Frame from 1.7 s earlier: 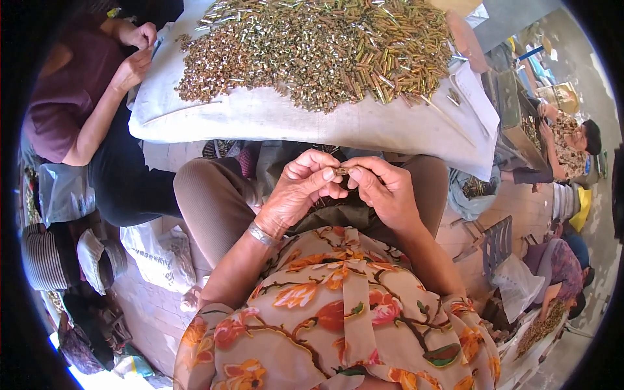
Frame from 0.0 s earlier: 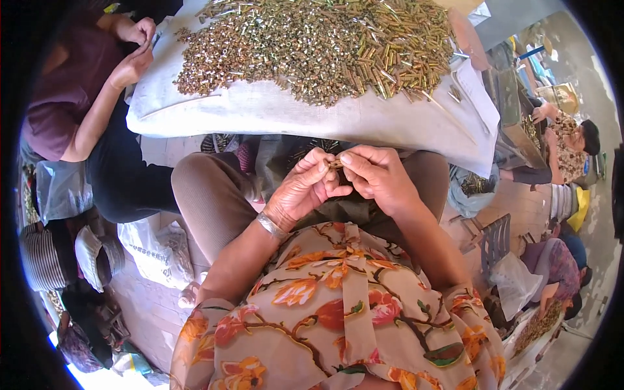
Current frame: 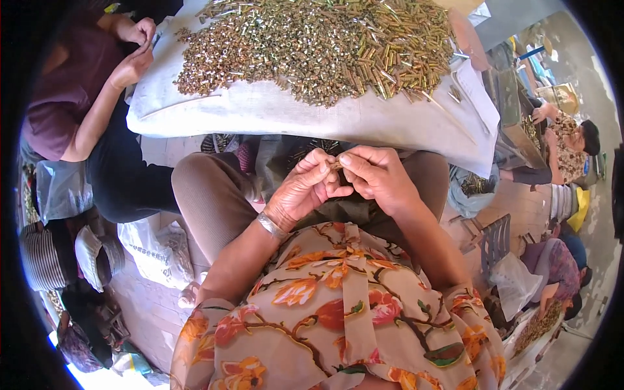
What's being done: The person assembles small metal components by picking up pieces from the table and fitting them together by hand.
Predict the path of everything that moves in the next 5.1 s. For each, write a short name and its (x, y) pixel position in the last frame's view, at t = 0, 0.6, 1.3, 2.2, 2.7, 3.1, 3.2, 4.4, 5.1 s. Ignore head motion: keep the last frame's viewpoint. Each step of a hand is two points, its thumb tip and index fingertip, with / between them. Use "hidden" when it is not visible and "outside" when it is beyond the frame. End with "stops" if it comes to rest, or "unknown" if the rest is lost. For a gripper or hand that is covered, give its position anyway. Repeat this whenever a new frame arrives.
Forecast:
brass-colored metal sleeve: hidden hidden hidden (348, 154) (344, 162) (339, 204) (340, 200) hidden hidden
left hand: (320, 164)/(329, 159) (322, 158)/(333, 150) (325, 111)/(319, 102) (326, 158)/(321, 136) (328, 168)/(323, 147) (331, 205)/(340, 193) (332, 201)/(341, 190) (322, 163)/(325, 152) (325, 174)/(324, 161)
right hand: (347, 157)/(339, 166) (356, 153)/(345, 161) (381, 91)/(385, 83) (360, 158)/(354, 145) (356, 167)/(352, 154) (352, 197)/(341, 192) (351, 193)/(340, 190) (354, 166)/(349, 156) (350, 174)/(346, 162)

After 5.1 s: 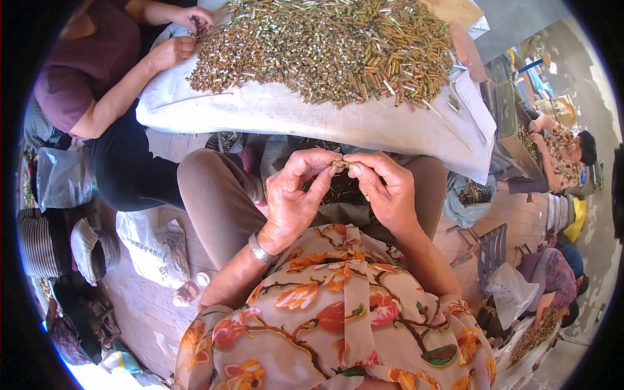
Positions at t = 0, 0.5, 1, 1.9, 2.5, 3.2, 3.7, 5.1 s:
brass-colored metal sleeve: (343, 165) (343, 208) hidden hidden hidden hidden hidden hidden
brass-colored metal sleeve: hidden hidden (398, 98) (352, 162) (348, 169) (348, 197) (347, 175) (344, 176)
left hand: (331, 171)/(331, 158) (334, 207)/(343, 196) (339, 114)/(333, 109) (332, 163)/(334, 148) (334, 173)/(335, 158) (334, 197)/(341, 192) (330, 171)/(338, 171) (329, 172)/(340, 168)
right hand: (355, 170)/(352, 159) (355, 196)/(345, 198) (393, 107)/(398, 105) (364, 169)/(359, 155) (365, 174)/(358, 159) (361, 190)/(348, 189) (360, 178)/(348, 173) (358, 172)/(342, 176)

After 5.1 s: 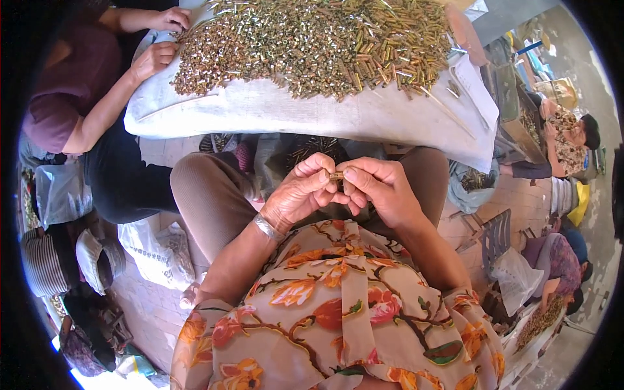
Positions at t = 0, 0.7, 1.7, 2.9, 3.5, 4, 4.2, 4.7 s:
brass-colored metal sleeve: hidden hidden (351, 143) (347, 157) (341, 177) hidden hidden hidden
left hand: (321, 172)/(333, 167) (341, 103)/(334, 98) (327, 152)/(332, 141) (332, 161)/(335, 149) (327, 177)/(336, 171) (309, 122)/(308, 119) (292, 97)/(288, 91) (296, 107)/(297, 94)
right hand: (352, 171)/(335, 176) (406, 95)/(415, 95) (359, 143)/(362, 129) (359, 160)/(359, 148) (353, 171)/(346, 173) (371, 120)/(360, 123) (360, 83)/(362, 85) (362, 103)/(360, 103)

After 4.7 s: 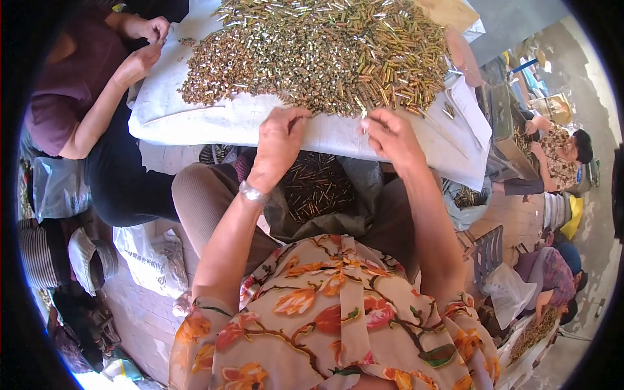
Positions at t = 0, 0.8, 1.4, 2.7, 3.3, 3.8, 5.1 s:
brass-colored metal sleeve: (365, 117) (340, 178) (340, 180) hidden hidden hidden hidden
brass-colored metal sleeve: hidden hidden hidden hidden (348, 167) (341, 174) (342, 189)
left hand: (301, 124)/(303, 111) (324, 182)/(328, 169) (322, 184)/(328, 171) (315, 122)/(315, 114) (325, 171)/(331, 159) (322, 176)/(329, 166) (330, 186)/(336, 177)
right hand: (364, 123)/(362, 122) (349, 186)/(345, 170) (350, 186)/(347, 173) (375, 114)/(374, 112) (359, 174)/(354, 160) (355, 182)/(350, 167) (353, 183)/(340, 188)

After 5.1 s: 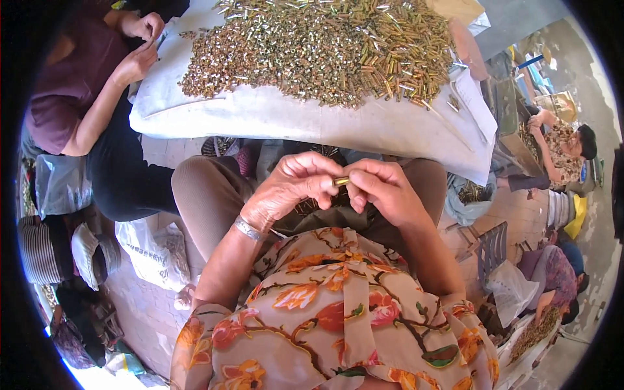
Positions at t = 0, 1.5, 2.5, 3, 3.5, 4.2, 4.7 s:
brass-colored metal sleeve: hidden (349, 166) (347, 171) (352, 202) (364, 148) hidden hidden
left hand: (330, 178)/(336, 168) (328, 165)/(330, 156) (336, 176)/(333, 162) (337, 201)/(346, 197) (335, 141)/(338, 134) (332, 107)/(330, 101) (330, 121)/(329, 116)
right hand: (353, 175)/(341, 180) (359, 172)/(353, 158) (361, 177)/(356, 163) (361, 199)/(353, 189) (373, 151)/(361, 147) (379, 119)/(370, 116) (361, 93)/(363, 91)

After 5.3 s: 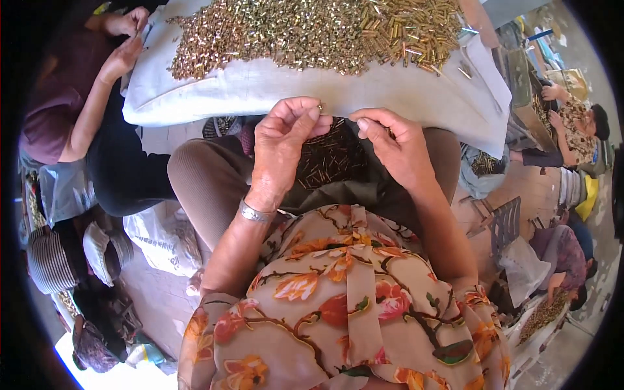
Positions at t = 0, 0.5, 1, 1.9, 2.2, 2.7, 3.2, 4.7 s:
small metal cone nut: (320, 107) (267, 95) (253, 100) (280, 108) (322, 134) (338, 135) (342, 138) (348, 148)
brass-colored metal sleeve: hidden hidden hidden (314, 151) (341, 145) (350, 138) (351, 139) (356, 149)
left hand: (312, 112)/(317, 106) (262, 102)/(265, 93) (248, 106)/(248, 96) (273, 114)/(275, 105) (314, 138)/(317, 127) (333, 143)/(332, 127) (335, 145)/(336, 131) (343, 144)/(348, 144)
right hand: (363, 125)/(356, 118) (339, 149)/(334, 147) (329, 171)/(328, 171) (320, 160)/(315, 150) (351, 152)/(343, 135) unknown

